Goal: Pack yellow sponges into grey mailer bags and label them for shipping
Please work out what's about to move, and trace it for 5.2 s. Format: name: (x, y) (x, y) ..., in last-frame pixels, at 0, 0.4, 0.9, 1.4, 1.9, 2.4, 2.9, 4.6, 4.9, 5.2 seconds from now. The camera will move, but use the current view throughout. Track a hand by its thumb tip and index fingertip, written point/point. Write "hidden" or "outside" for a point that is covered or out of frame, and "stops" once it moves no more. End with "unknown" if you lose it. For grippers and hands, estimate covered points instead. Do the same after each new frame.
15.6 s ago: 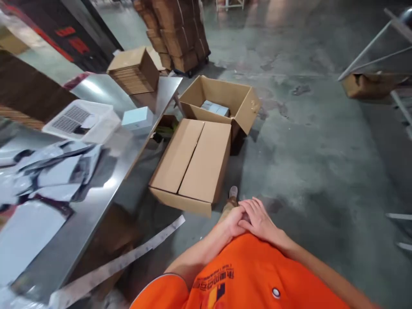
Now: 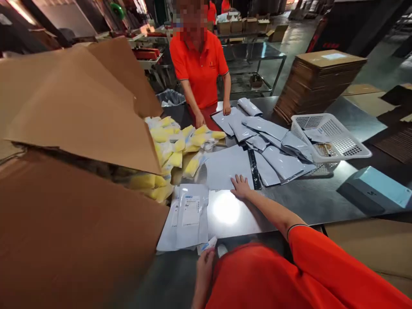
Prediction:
wrapped yellow sponge: (192, 166) (192, 166) (194, 164) (252, 169) (264, 180) hidden hidden hidden hidden hidden
grey mailer bag: (229, 167) (229, 167) (229, 167) (229, 167) (230, 169) (242, 163) (239, 168) (232, 177) (230, 178) (237, 179)
left hand: (219, 245)/(218, 248) (252, 204)/(254, 206) (198, 167)/(199, 166) (255, 175)/(257, 175) (245, 178)/(248, 179) (249, 175)/(252, 177) (227, 190)/(228, 177) (219, 199)/(219, 198) (216, 198)/(218, 197) (226, 211)/(230, 203)
right hand: (233, 189)/(233, 181) (281, 149)/(284, 139) (262, 167)/(256, 167) (255, 165)/(254, 166) (268, 173)/(266, 176) unknown

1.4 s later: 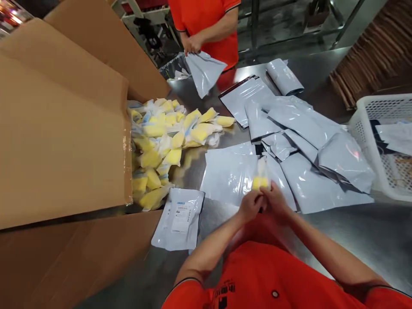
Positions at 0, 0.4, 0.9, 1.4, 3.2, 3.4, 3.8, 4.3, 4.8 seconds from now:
wrapped yellow sponge: (260, 180) (272, 201) hidden hidden hidden hidden hidden hidden hidden
grey mailer bag: (229, 176) (231, 177) (241, 182) (240, 182) (230, 189) (228, 189) (234, 194) (237, 201) (238, 198)
left hand: (259, 194)/(262, 195) (248, 190)/(251, 193) (248, 198)/(251, 202) (220, 204)/(224, 189) (209, 211)/(213, 207) (207, 208)/(212, 205) (216, 223)/(223, 215) (214, 204)/(214, 213) (234, 204)/(228, 193)
right hand: (261, 184)/(262, 182) (276, 203)/(274, 201) unknown

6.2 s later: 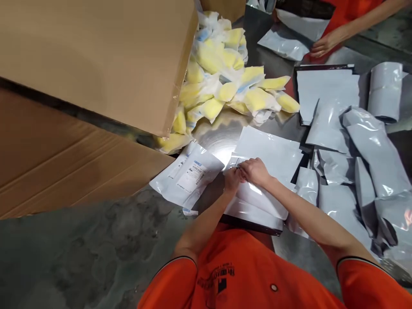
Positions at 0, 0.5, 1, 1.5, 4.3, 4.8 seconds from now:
grey mailer bag: (256, 194) (256, 192) (257, 196) (259, 195) (390, 195) (390, 195)
wrapped yellow sponge: hidden hidden hidden hidden (305, 211) (285, 252)
grey mailer bag: (270, 150) (270, 150) (270, 150) (270, 150) (256, 194) (257, 188)
left hand: (239, 171)/(240, 175) (254, 186)/(251, 176) (263, 203)/(266, 189) (268, 194)/(273, 182) (251, 216)/(253, 214) (253, 207)/(252, 208)
right hand: (242, 170)/(243, 171) (247, 160)/(246, 165) (290, 141)/(283, 141) (283, 189)/(284, 186) (302, 224)/(308, 206) (292, 254)/(283, 241)

